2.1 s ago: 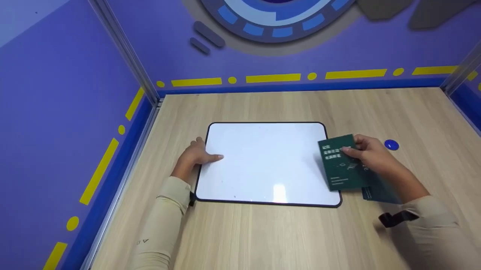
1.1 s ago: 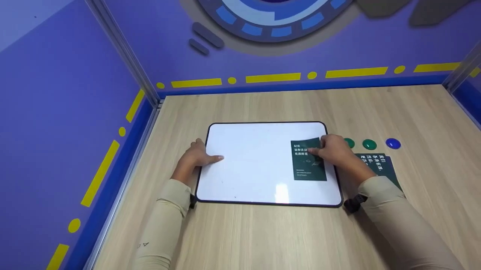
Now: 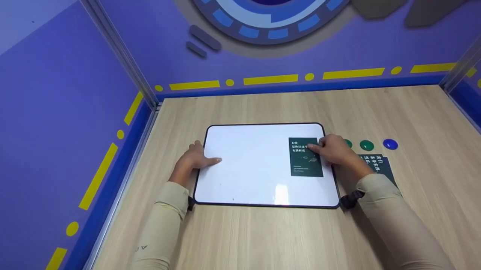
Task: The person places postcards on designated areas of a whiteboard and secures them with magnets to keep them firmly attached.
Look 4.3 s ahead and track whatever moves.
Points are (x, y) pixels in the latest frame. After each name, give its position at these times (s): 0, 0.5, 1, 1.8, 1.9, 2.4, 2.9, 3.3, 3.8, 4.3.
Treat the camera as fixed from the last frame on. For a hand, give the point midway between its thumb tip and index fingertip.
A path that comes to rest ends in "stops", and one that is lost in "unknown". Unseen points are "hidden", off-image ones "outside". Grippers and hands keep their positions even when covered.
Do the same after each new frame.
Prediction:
right hand: (315, 152) (316, 153) (328, 154) (381, 148) (389, 148) (397, 147) (391, 145) stops

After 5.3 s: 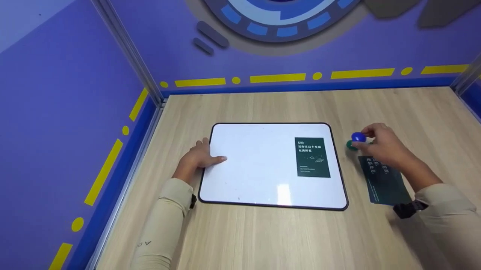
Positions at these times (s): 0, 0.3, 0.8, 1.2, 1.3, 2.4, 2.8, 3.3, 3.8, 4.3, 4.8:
round blue magnet: (358, 137) (342, 142) (324, 147) (313, 143) (311, 144) (314, 140) (310, 142) stops
right hand: (359, 140) (343, 146) (325, 150) (313, 146) (312, 146) (314, 141) (311, 143) stops

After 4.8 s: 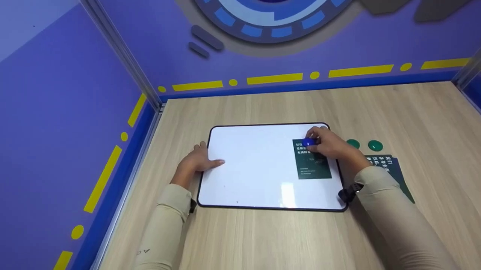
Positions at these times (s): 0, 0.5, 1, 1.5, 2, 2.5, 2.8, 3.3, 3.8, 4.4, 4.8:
green postcard with vertical text: (386, 165) (386, 165) (386, 165) (386, 165) (386, 165) (382, 186) (380, 184) (377, 182) stops
right hand: (309, 145) (309, 145) (320, 144) (370, 149) (383, 158) (386, 163) (385, 164) (387, 165) (387, 164) stops

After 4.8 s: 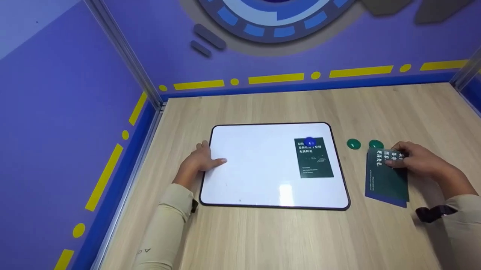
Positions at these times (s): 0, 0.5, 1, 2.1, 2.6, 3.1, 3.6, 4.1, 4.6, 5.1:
green postcard with vertical text: (387, 174) (389, 169) (371, 161) (285, 160) (278, 155) stops
right hand: (388, 160) (393, 158) (375, 146) (287, 148) (280, 142) stops

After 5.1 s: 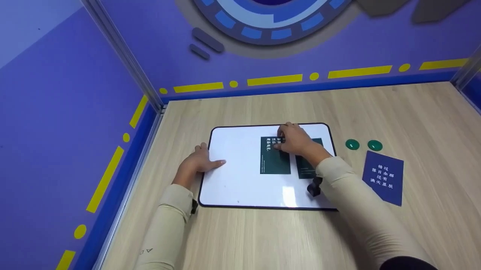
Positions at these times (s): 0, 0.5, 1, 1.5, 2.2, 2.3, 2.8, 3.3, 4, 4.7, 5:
right hand: (278, 144) (279, 144) (279, 144) (280, 144) (351, 141) (361, 144) (376, 148) stops

